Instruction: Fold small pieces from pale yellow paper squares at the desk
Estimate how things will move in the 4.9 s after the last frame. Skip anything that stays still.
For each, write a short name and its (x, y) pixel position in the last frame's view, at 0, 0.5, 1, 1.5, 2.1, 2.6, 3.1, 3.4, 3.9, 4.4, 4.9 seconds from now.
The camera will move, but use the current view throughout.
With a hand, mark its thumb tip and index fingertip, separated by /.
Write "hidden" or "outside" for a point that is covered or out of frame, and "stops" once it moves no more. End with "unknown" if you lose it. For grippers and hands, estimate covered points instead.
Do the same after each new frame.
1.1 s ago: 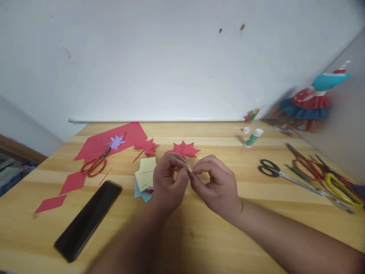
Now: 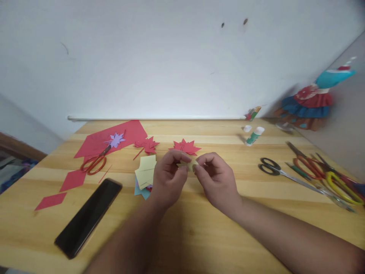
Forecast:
small folded pale yellow paper: (191, 164) (190, 162) (188, 164) (189, 166) (184, 161) stops
left hand: (186, 167)/(189, 162) (186, 165)/(187, 159) (184, 165)/(188, 161) (185, 168)/(189, 164) (187, 166)/(180, 154) (188, 162)/(175, 149) (188, 160)/(177, 149) (191, 161)/(182, 150) (189, 161)/(180, 151) (191, 162)/(182, 151) (189, 159)/(179, 149)
right hand: (195, 165)/(198, 167) (197, 167)/(195, 169) (195, 169)/(193, 170) (191, 165)/(196, 168) (189, 166)/(194, 169) (187, 170)/(193, 170) (187, 173)/(188, 175) (191, 175)/(191, 179) (187, 167)/(191, 170) (186, 170)/(191, 176) (187, 170)/(194, 178)

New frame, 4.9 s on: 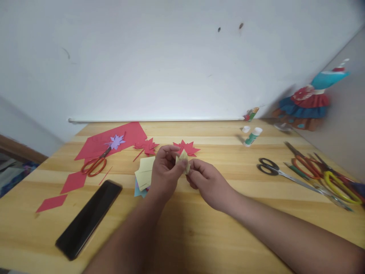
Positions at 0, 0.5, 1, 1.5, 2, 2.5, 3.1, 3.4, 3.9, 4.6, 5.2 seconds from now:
small folded pale yellow paper: (184, 160) (181, 159) (183, 159) (186, 157) (188, 158) (188, 158) (190, 158) (192, 161) (189, 161) (188, 162) (187, 163)
left hand: (188, 160)/(178, 151) (185, 158)/(176, 150) (187, 158)/(176, 151) (185, 161)/(181, 163) (192, 165)/(184, 170) (193, 163)/(189, 168) (191, 161)/(186, 172) stops
right hand: (186, 171)/(193, 178) (182, 171)/(187, 184) (184, 171)/(192, 180) (188, 165)/(190, 175) (194, 166)/(195, 170) (192, 166)/(193, 166) (191, 170)/(196, 169) (199, 163)/(201, 167) (199, 163)/(199, 162) (197, 165)/(201, 156) (193, 167)/(189, 161)

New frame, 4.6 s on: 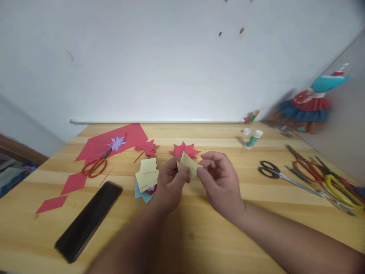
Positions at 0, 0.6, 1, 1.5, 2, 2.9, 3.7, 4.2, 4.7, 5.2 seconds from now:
small folded pale yellow paper: (189, 164) (188, 165) (187, 170) (188, 169) (179, 164) (188, 164) (188, 165) (189, 162) (188, 165) (187, 169)
left hand: (189, 168)/(188, 174) (187, 164)/(188, 176) (183, 162)/(187, 171) (185, 161)/(186, 172) (177, 162)/(182, 164) (188, 158)/(183, 169) (181, 160)/(174, 152) (186, 166)/(186, 174) (188, 169)/(186, 180) (187, 168)/(186, 180)
right hand: (198, 167)/(202, 158) (194, 169)/(190, 163) (195, 170)/(187, 167) (196, 171)/(188, 164) (189, 176)/(180, 159) (190, 170)/(189, 165) (195, 176)/(193, 169) (193, 176)/(193, 171) (195, 180)/(192, 179) (194, 183)/(193, 185)

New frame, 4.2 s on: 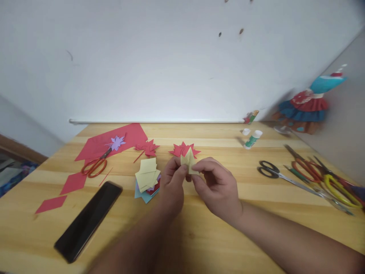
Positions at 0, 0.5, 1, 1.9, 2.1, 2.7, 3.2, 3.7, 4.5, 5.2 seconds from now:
small folded pale yellow paper: (189, 162) (188, 165) (187, 169) (183, 168) (183, 168) (181, 163) (180, 164) (183, 164) (184, 166) (184, 166)
left hand: (186, 166)/(186, 174) (188, 168)/(186, 179) (187, 168)/(186, 180) (183, 166)/(185, 176) (183, 166)/(186, 176) (181, 161)/(180, 174) (181, 166)/(183, 174) (184, 165)/(185, 175) (182, 160)/(179, 174) (178, 158)/(179, 173)
right hand: (193, 175)/(193, 171) (195, 180)/(192, 178) (194, 183)/(193, 185) (193, 180)/(187, 174) (191, 178)/(188, 173) (187, 175)/(186, 169) (187, 179)/(186, 172) (193, 174)/(190, 175) (192, 177)/(187, 178) (192, 175)/(191, 178)

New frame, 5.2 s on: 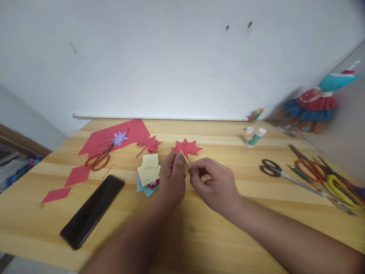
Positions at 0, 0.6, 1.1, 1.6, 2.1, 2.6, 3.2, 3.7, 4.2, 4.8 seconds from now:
left hand: (180, 153)/(181, 168) (182, 155)/(183, 171) (183, 155)/(184, 171) (181, 153)/(183, 158) (183, 153)/(188, 163) (179, 151)/(185, 163) (178, 151)/(182, 166) (173, 152)/(178, 167) (173, 151)/(179, 167) (181, 153)/(183, 170)
right hand: (194, 170)/(192, 173) (196, 173)/(193, 177) (197, 171)/(192, 174) (191, 177)/(185, 176) (192, 173)/(188, 174) (188, 172)/(188, 174) (193, 175)/(186, 177) (192, 175)/(191, 178) stops

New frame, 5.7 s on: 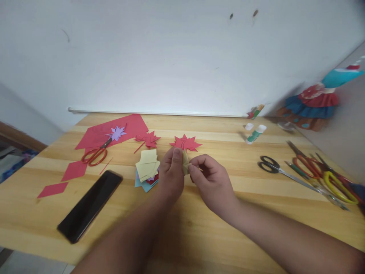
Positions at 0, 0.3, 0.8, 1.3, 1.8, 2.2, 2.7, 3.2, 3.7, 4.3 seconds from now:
small folded pale yellow paper: (185, 162) (186, 162) (188, 160) (189, 158) (188, 157) (187, 157) (187, 158) (187, 158) (186, 157) (192, 161)
left hand: (178, 146)/(181, 163) (179, 145)/(182, 164) (178, 156)/(185, 161) (185, 163)/(186, 171) (182, 160)/(181, 170) (185, 159)/(185, 168) (186, 158)/(185, 169) (181, 155)/(184, 167) (183, 153)/(185, 167) (190, 156)/(184, 157)
right hand: (188, 167)/(191, 171) (188, 168)/(194, 170) (195, 164)/(198, 164) (195, 162)/(200, 163) (199, 160)/(204, 156) (192, 164)/(193, 166) (193, 165)/(194, 165) (200, 163)/(196, 164) (193, 165)/(197, 163) (197, 157)/(198, 157)

